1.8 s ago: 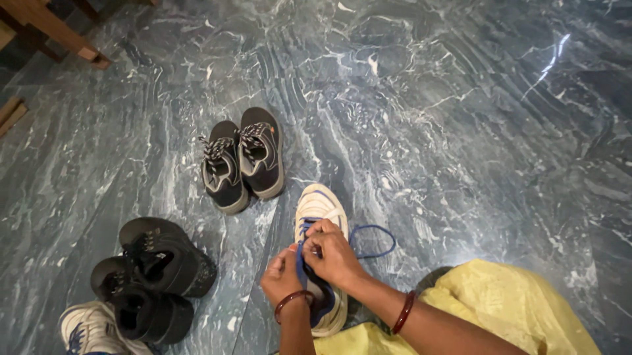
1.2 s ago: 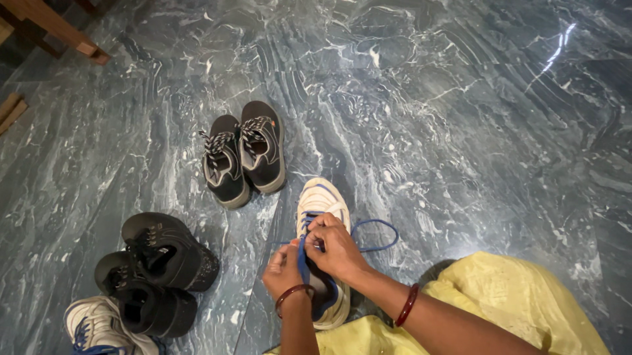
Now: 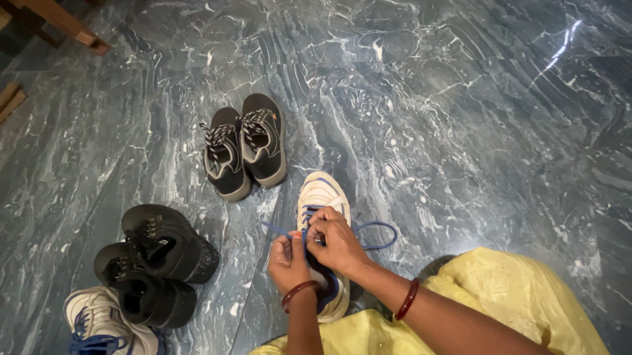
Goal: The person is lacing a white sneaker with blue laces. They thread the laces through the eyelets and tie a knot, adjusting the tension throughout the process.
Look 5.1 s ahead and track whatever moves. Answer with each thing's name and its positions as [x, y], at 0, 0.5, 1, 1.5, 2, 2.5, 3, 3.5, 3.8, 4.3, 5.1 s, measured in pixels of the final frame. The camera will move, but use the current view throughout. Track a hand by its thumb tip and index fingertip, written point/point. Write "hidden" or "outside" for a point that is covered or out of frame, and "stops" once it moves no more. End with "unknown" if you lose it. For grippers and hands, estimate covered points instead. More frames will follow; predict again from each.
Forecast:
left hand: [296, 236]/[295, 235] [291, 236]/[295, 230] [285, 234]/[293, 230] [270, 225]/[277, 218] [281, 231]/[284, 227] [286, 231]/[287, 229] [244, 232]/[247, 227] [229, 227]/[237, 229] [290, 230]/[288, 234] [248, 227]/[247, 226] [278, 233]/[280, 232]
right hand: [310, 240]/[312, 237] [306, 233]/[327, 236] [340, 184]/[328, 180] [340, 182]/[324, 182] [329, 194]/[314, 202] [302, 254]/[316, 228] [305, 251]/[316, 229] [306, 252]/[318, 236] [307, 254]/[318, 237] [308, 253]/[318, 237] [303, 256]/[312, 233]

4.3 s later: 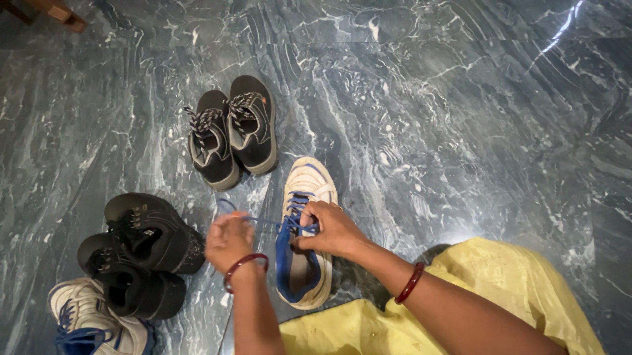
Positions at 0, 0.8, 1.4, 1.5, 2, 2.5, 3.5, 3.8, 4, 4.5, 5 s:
white sneaker with blue trim: [306, 233] [305, 233] [306, 232] [307, 232] [304, 232] [302, 235] [297, 236] [296, 237] [294, 236] [294, 236] [294, 242]
blue shoelace: [293, 215] [292, 212] [293, 211] [294, 211] [289, 215] [287, 215] [281, 222] [281, 222] [281, 222] [281, 222] [278, 226]
left hand: [236, 216]/[234, 215] [268, 222]/[270, 221] [281, 223]/[273, 225] [274, 217]/[269, 219] [257, 232]/[253, 224] [244, 227]/[247, 235] [281, 238]/[266, 237] [286, 241]/[268, 242] [290, 245]/[266, 245] [293, 247]/[279, 257] [290, 244]/[273, 243]
right hand: [298, 243]/[308, 226] [293, 246]/[302, 222] [301, 246]/[303, 224] [300, 245]/[302, 223] [299, 245]/[306, 222] [302, 243]/[304, 229] [307, 249]/[305, 231] [305, 255]/[303, 231] [304, 262]/[302, 230] [307, 266]/[303, 235] [293, 245]/[295, 240]

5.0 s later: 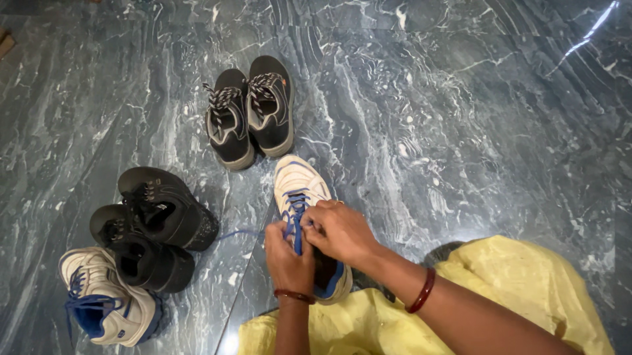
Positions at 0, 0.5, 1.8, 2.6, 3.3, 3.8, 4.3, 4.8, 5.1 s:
white sneaker with blue trim: [309, 228] [328, 223] [308, 229] [306, 228] [301, 226] [304, 228] [300, 232] [298, 236] [291, 232]
blue shoelace: [297, 210] [326, 209] [302, 227] [300, 215] [298, 214] [277, 257] [303, 221] [315, 210] [297, 220]
left hand: [306, 229]/[289, 227] [301, 230]/[262, 199] [298, 228]/[305, 225] [291, 227]/[301, 225] [285, 223]/[300, 221] [282, 223]/[299, 217] [278, 231]/[295, 223] [282, 237]/[299, 236] [264, 231]/[292, 224]
right hand: [310, 230]/[311, 225] [322, 222]/[326, 234] [304, 258]/[308, 253] [289, 268]/[294, 244] [283, 255]/[294, 260] [317, 328]/[341, 328] [338, 257]/[348, 254] [292, 248]/[308, 244] [308, 312]/[311, 311]

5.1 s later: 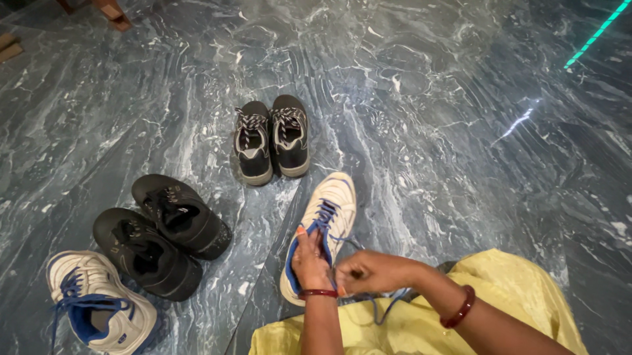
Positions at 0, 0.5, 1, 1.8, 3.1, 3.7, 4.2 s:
white sneaker with blue trim: [320, 233] [325, 232] [330, 233] [334, 230] [342, 232] [345, 234] [339, 232]
blue shoelace: [329, 221] [336, 218] [343, 214] [347, 223] stops
left hand: [297, 229]/[319, 228] [302, 231]/[321, 233] [316, 234]/[332, 233] [312, 233]/[327, 231] [326, 247]/[331, 252] [329, 250]/[326, 248] [327, 238]/[329, 235]
right hand: [347, 291]/[348, 292] [361, 231]/[362, 228] [338, 234]/[342, 236] [382, 218]/[374, 218] [374, 191]/[382, 190] [373, 196]/[379, 194] [371, 206]/[369, 201]

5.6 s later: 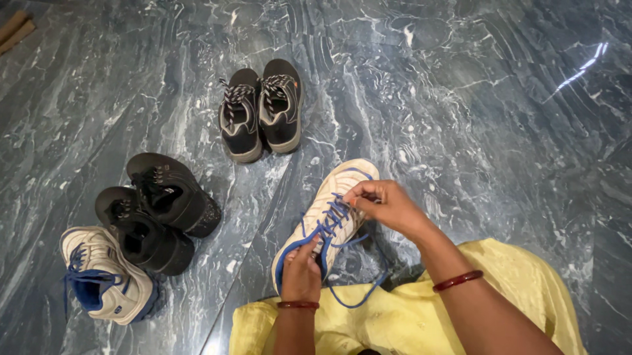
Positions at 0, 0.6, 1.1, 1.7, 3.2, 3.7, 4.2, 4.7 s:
white sneaker with blue trim: [325, 223] [320, 216] [326, 212] [328, 211] [317, 207] [314, 207] [315, 204] [316, 199]
blue shoelace: [335, 214] [339, 211] [329, 205] [332, 201] [320, 196] [316, 195] [312, 191] [311, 190]
left hand: [313, 239]/[316, 236] [323, 244]/[316, 232] [309, 221]/[316, 214] [313, 214]/[318, 210] [302, 211]/[306, 213] [303, 212]/[311, 208] [301, 210]/[310, 205] [300, 205]/[311, 199]
right hand: [356, 203]/[349, 203] [365, 203]/[357, 206] [369, 199]/[380, 211] [342, 277]/[353, 264] [353, 223]/[358, 221] [346, 195]/[349, 200] [320, 211]/[319, 207] [320, 211]/[317, 205]

